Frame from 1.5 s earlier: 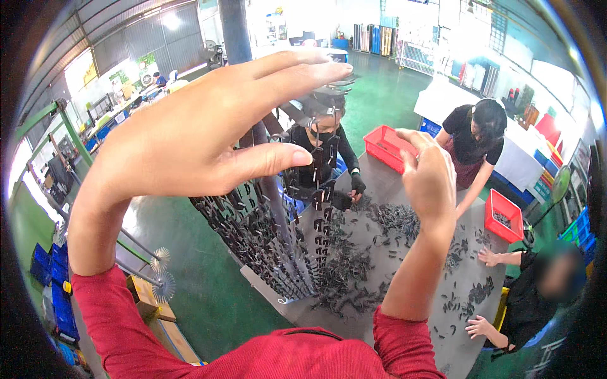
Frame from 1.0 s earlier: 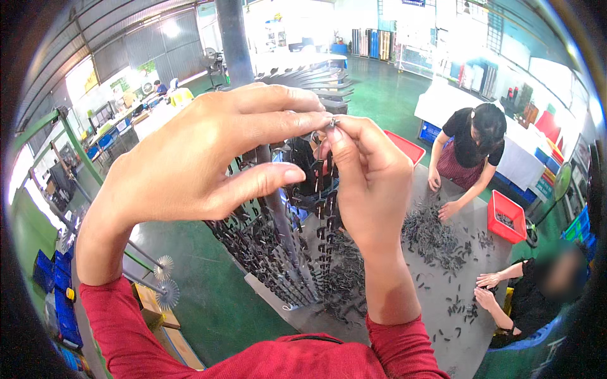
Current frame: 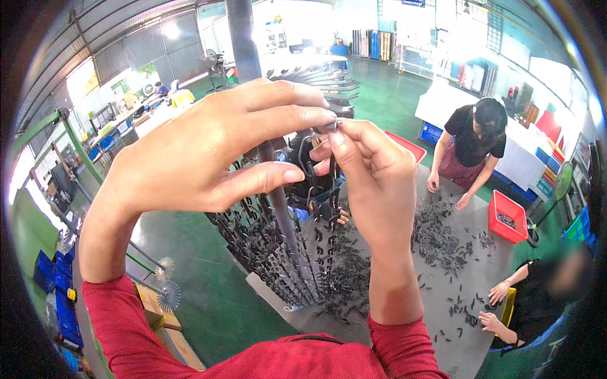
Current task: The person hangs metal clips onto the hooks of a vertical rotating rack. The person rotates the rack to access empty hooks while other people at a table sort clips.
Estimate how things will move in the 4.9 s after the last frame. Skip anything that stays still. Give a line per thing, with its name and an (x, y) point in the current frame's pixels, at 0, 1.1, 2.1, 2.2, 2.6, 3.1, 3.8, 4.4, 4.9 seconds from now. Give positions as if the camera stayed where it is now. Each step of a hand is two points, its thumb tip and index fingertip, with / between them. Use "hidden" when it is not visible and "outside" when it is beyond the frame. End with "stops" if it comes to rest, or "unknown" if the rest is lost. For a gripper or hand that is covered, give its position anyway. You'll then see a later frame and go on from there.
wire string of black clips: hidden hidden hidden hidden hidden hidden (329, 220) (363, 221) hidden
left hand: (288, 185)/(326, 116) (289, 182)/(332, 122) (301, 169)/(331, 105) (296, 176)/(329, 112) (283, 157)/(318, 110) (292, 164)/(333, 103) (295, 178)/(328, 120) (304, 167)/(335, 111) (288, 179)/(331, 118)
right hand: (334, 134)/(322, 127) (330, 151)/(331, 143) (381, 156)/(380, 145) (351, 158)/(351, 144) (350, 151)/(345, 148) (397, 165)/(399, 160) (340, 145)/(345, 151) (388, 156)/(389, 158) (338, 137)/(327, 126)

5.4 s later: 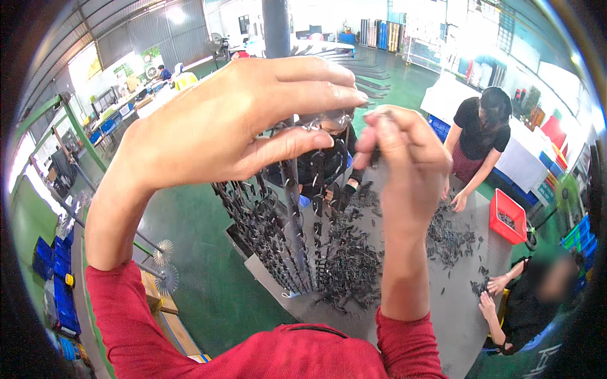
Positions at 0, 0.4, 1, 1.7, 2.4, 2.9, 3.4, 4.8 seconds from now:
metal rotating rack with hooks: (291, 192) (279, 192) (281, 183) (279, 184) (281, 180) (294, 188) (287, 189) (274, 188)
wire string of black clips: hidden hidden hidden hidden hidden (344, 204) (365, 210) hidden
left hand: (310, 144)/(355, 97) (306, 148)/(341, 75) (293, 148)/(333, 101) (305, 148)/(342, 78) (308, 140)/(345, 89) (302, 168)/(354, 90) (303, 161)/(345, 96) (290, 161)/(332, 86)
right hand: (382, 119)/(368, 118) (407, 128)/(408, 122) (350, 110)/(336, 112) (396, 136)/(392, 121) (400, 113)/(385, 113) (367, 121)/(357, 107) (393, 120)/(378, 118) (405, 139)/(409, 125)

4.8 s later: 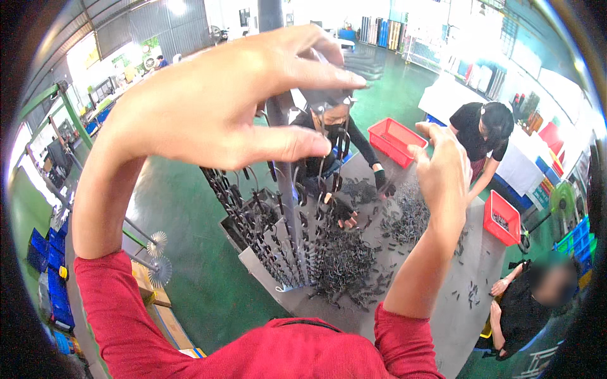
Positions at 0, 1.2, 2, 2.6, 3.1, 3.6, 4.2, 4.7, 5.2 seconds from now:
wire string of black clips: hidden hidden hidden hidden hidden hidden hidden (339, 206) (372, 207)
left hand: (303, 153)/(348, 80) (310, 169)/(357, 94) (303, 160)/(347, 102) (300, 165)/(354, 80) (299, 157)/(347, 90) (298, 179)/(354, 85) (303, 140)/(341, 90) (301, 148)/(341, 92) (310, 137)/(340, 73)
right hand: (410, 136)/(415, 123) (415, 138)/(403, 152) (362, 130)/(349, 145) (393, 132)/(390, 129) (407, 125)/(396, 140) (386, 138)/(386, 125) (394, 124)/(382, 118) (355, 122)/(345, 115) (412, 126)/(406, 120)

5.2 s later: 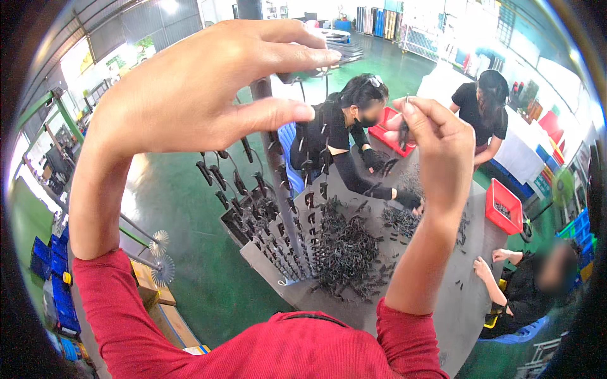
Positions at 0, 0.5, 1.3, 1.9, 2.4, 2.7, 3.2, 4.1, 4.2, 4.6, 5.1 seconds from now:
metal rotating rack with hooks: (276, 169) (282, 168) (264, 178) (265, 186) (265, 185) (262, 186) (262, 185) (272, 187) (271, 184) (262, 180) (266, 185)
wire string of black clips: hidden (336, 192) (375, 201) hidden hidden hidden hidden hidden hidden hidden hidden
wire string of black clips: hidden hidden hidden (331, 205) (375, 204) hidden hidden hidden hidden hidden hidden
wire string of black clips: hidden hidden hidden hidden hidden hidden hidden (335, 212) (347, 209) hidden hidden
left hand: (296, 125)/(326, 57) (280, 150)/(328, 72) (293, 121)/(325, 66) (271, 155)/(321, 88) (291, 132)/(331, 73) (278, 157)/(323, 50) (262, 157)/(312, 83) (267, 150)/(317, 86) (269, 150)/(318, 82) (218, 166)/(334, 85) (228, 108)/(326, 78)
right hand: (406, 111)/(400, 106) (343, 103)/(330, 94) (410, 121)/(408, 114) (344, 101)/(327, 89) (417, 123)/(408, 114) (401, 125)/(399, 109) (364, 104)/(343, 99) (350, 105)/(333, 102) (378, 107)/(361, 103) (404, 115)/(408, 104) (337, 123)/(319, 114)

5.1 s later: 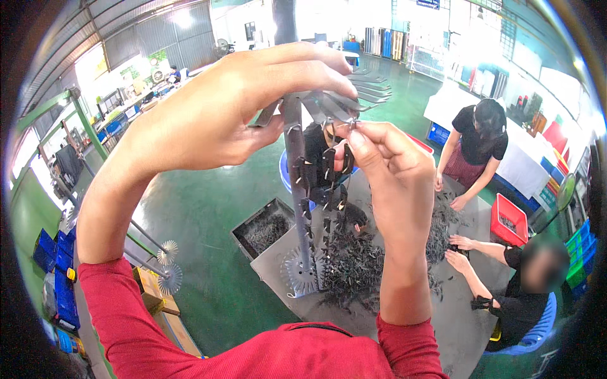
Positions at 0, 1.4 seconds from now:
left hand: (268, 119)/(346, 100) (274, 111)/(324, 94)
right hand: (352, 134)/(338, 127) (389, 118)/(375, 119)

